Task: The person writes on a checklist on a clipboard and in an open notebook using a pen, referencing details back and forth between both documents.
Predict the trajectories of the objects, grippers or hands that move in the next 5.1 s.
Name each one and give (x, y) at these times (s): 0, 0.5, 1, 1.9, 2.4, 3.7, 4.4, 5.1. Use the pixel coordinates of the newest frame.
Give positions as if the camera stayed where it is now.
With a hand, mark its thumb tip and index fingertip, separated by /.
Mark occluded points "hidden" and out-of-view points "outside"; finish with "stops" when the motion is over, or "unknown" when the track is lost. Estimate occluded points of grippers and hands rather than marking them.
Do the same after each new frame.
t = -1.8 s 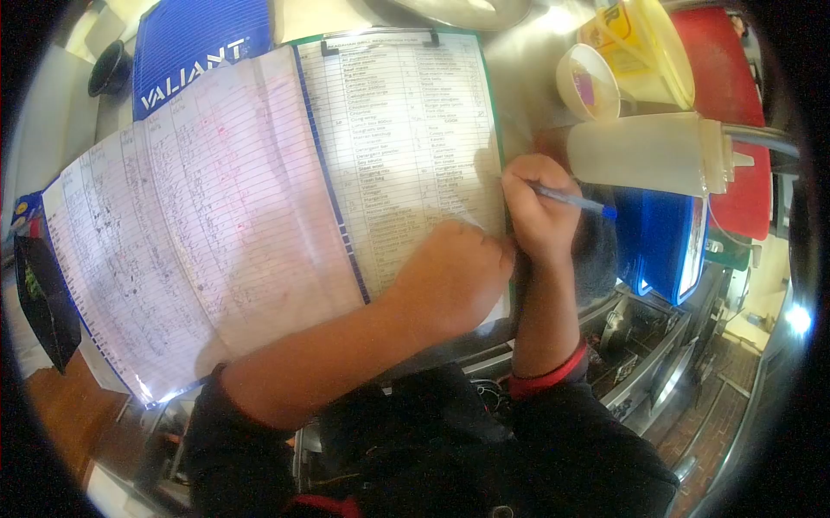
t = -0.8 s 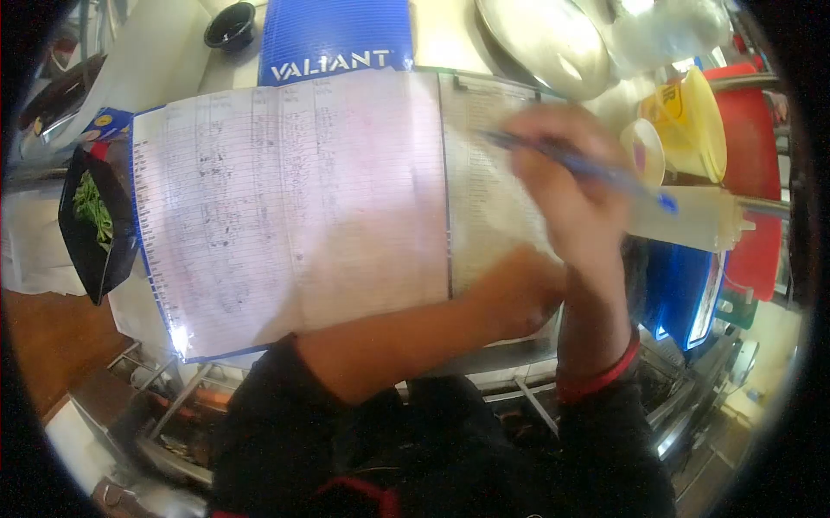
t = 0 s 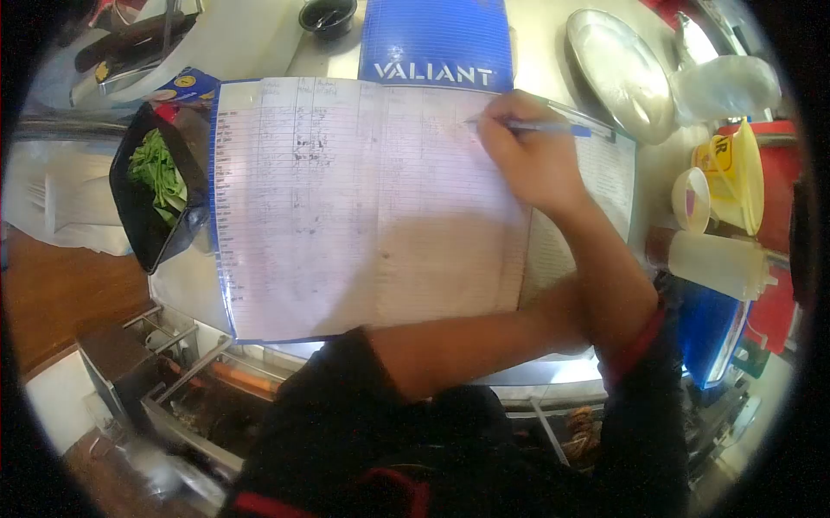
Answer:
blue ballpoint pen: (532, 126) (684, 182) (671, 244) (658, 303) (655, 300) (669, 223) (537, 120) (555, 122)
left hand: (611, 324)/(629, 292) (601, 322)/(598, 322) (604, 327)/(601, 314) (595, 337)/(586, 331) (598, 335)/(588, 329) (587, 336)/(580, 331) (623, 342)/(645, 310) (610, 336)/(623, 307)
right hand: (482, 126)/(488, 127) (668, 158)/(666, 141) (644, 229)/(648, 220) (628, 287)/(632, 283) (627, 283)/(630, 280) (627, 198)/(631, 192) (486, 123)/(492, 127) (508, 113)/(502, 123)

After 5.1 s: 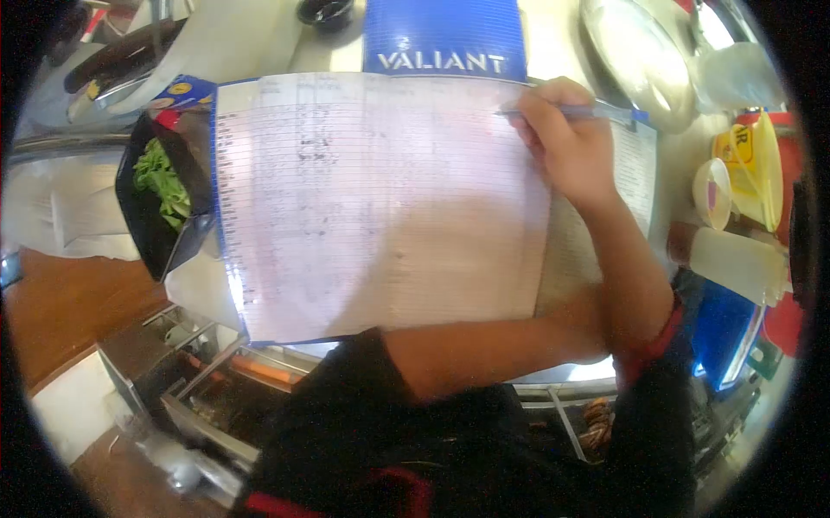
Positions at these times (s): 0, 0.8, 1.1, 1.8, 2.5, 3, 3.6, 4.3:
blue ballpoint pen: (575, 111) (613, 122) (699, 229) (676, 251) (676, 250) (681, 253) (690, 252) (576, 163)
left hand: (629, 337)/(643, 306) (633, 337)/(642, 325) (607, 340)/(600, 335) (621, 334)/(606, 326) (624, 331)/(605, 326) (625, 334)/(605, 329) (617, 334)/(607, 326) (630, 337)/(644, 321)
right hand: (523, 102)/(517, 113) (568, 104)/(554, 104) (679, 212)/(679, 196) (650, 237)/(655, 233) (654, 232)/(655, 234) (657, 234)/(658, 234) (670, 226)/(670, 226) (526, 156)/(521, 142)

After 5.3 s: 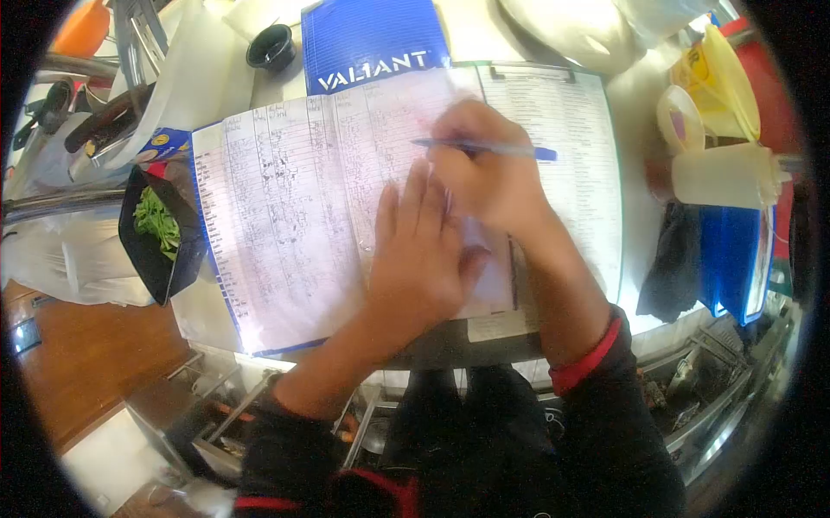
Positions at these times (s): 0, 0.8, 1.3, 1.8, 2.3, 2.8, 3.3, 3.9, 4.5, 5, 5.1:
blue ballpoint pen: (485, 146) (496, 142) (493, 151) (476, 155) (617, 199) (620, 273) (615, 276) (578, 195) (471, 152) (479, 156) (493, 139)
right hand: (442, 149)/(441, 141) (453, 135)/(458, 142) (448, 146)/(451, 149) (436, 150)/(439, 146) (587, 194)/(585, 180) (589, 257)/(594, 251) (580, 259)/(587, 262) (526, 181)/(525, 168) (428, 157)/(433, 156) (427, 157)/(431, 154) (444, 142)/(445, 142)

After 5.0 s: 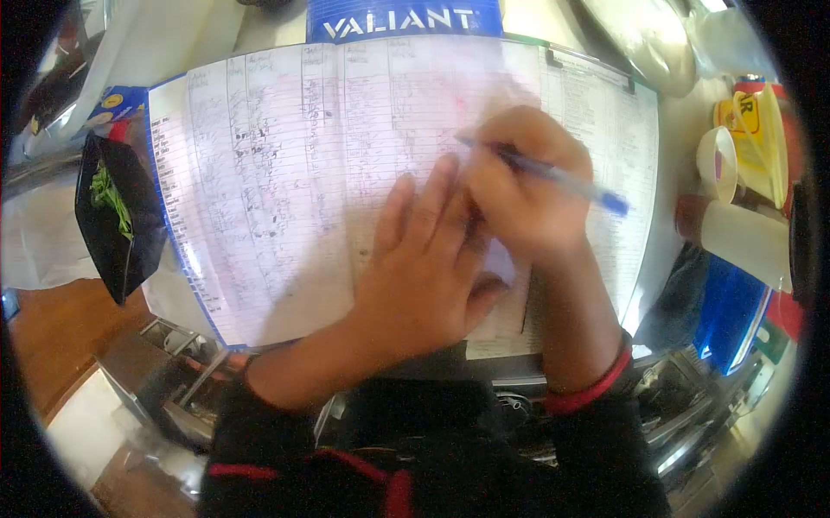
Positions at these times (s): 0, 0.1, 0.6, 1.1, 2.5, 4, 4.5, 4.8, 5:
blue ballpoint pen: (545, 171) (568, 156) (559, 163) (565, 153) (677, 306) (669, 312) stops
left hand: (492, 291)/(485, 209) (497, 288)/(488, 201) (495, 289)/(488, 202) (501, 287)/(482, 205) (506, 280)/(510, 202) (509, 281)/(507, 199) stops
right hand: (478, 156)/(481, 151) (504, 142)/(504, 141) (494, 154)/(498, 155) (512, 145)/(507, 136) (656, 287)/(662, 279) (647, 294)/(650, 290) stops

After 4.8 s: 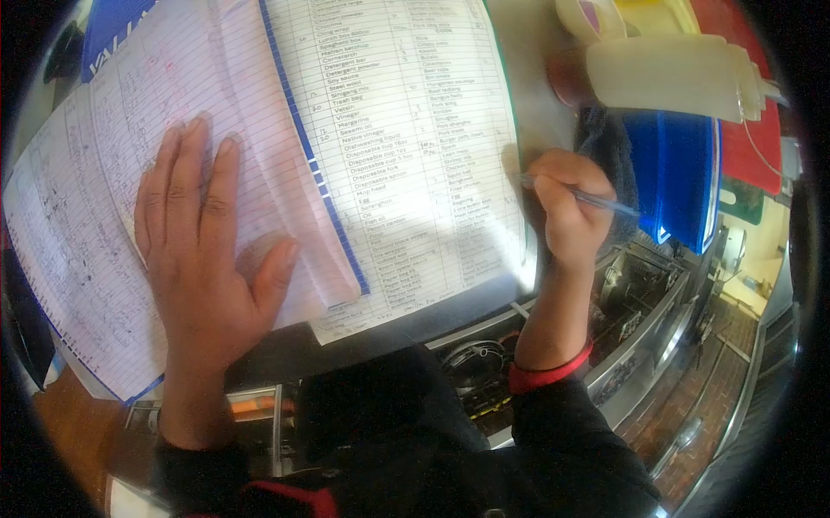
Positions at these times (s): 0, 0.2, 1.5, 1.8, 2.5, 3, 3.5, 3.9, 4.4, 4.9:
blue ballpoint pen: (582, 196) (580, 197) (213, 93) (232, 72) (253, 64) (250, 66) (257, 68) outside (570, 79) (563, 75)
left hand: (289, 235)/(226, 137) (286, 235)/(227, 139) (281, 268)/(237, 189) (283, 272)/(242, 192) (281, 273)/(240, 186) (282, 272)/(240, 182) (290, 270)/(255, 189) (282, 264)/(249, 180) (277, 259)/(248, 179) (280, 253)/(252, 184)
right hand: (537, 182)/(540, 177) (538, 181)/(538, 178) (165, 116)/(174, 113) (171, 110)/(183, 112) (202, 95)/(204, 92) (202, 96)/(203, 93) (199, 92)/(202, 90) outside (515, 67)/(516, 60) (516, 60)/(515, 61)

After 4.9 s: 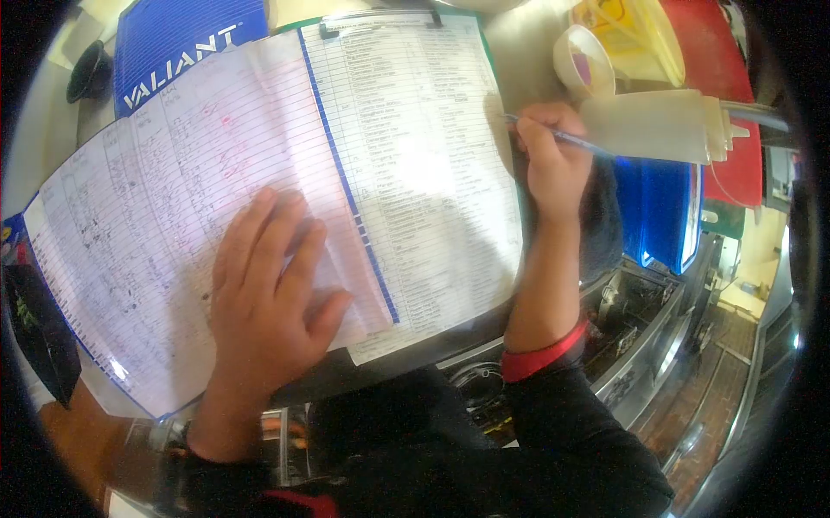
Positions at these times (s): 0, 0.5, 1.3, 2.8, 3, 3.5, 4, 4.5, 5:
blue ballpoint pen: (560, 135) (559, 137) (556, 136) (332, 168) (341, 173) (310, 202) (344, 168) (357, 157) (354, 161)
right hand: (522, 122)/(521, 123) (516, 122)/(515, 122) (515, 123)/(514, 123) (280, 178)/(277, 166) (286, 177)/(281, 172) (265, 202)/(261, 200) (292, 173)/(294, 166) (309, 163)/(307, 155) (300, 172)/(303, 162)

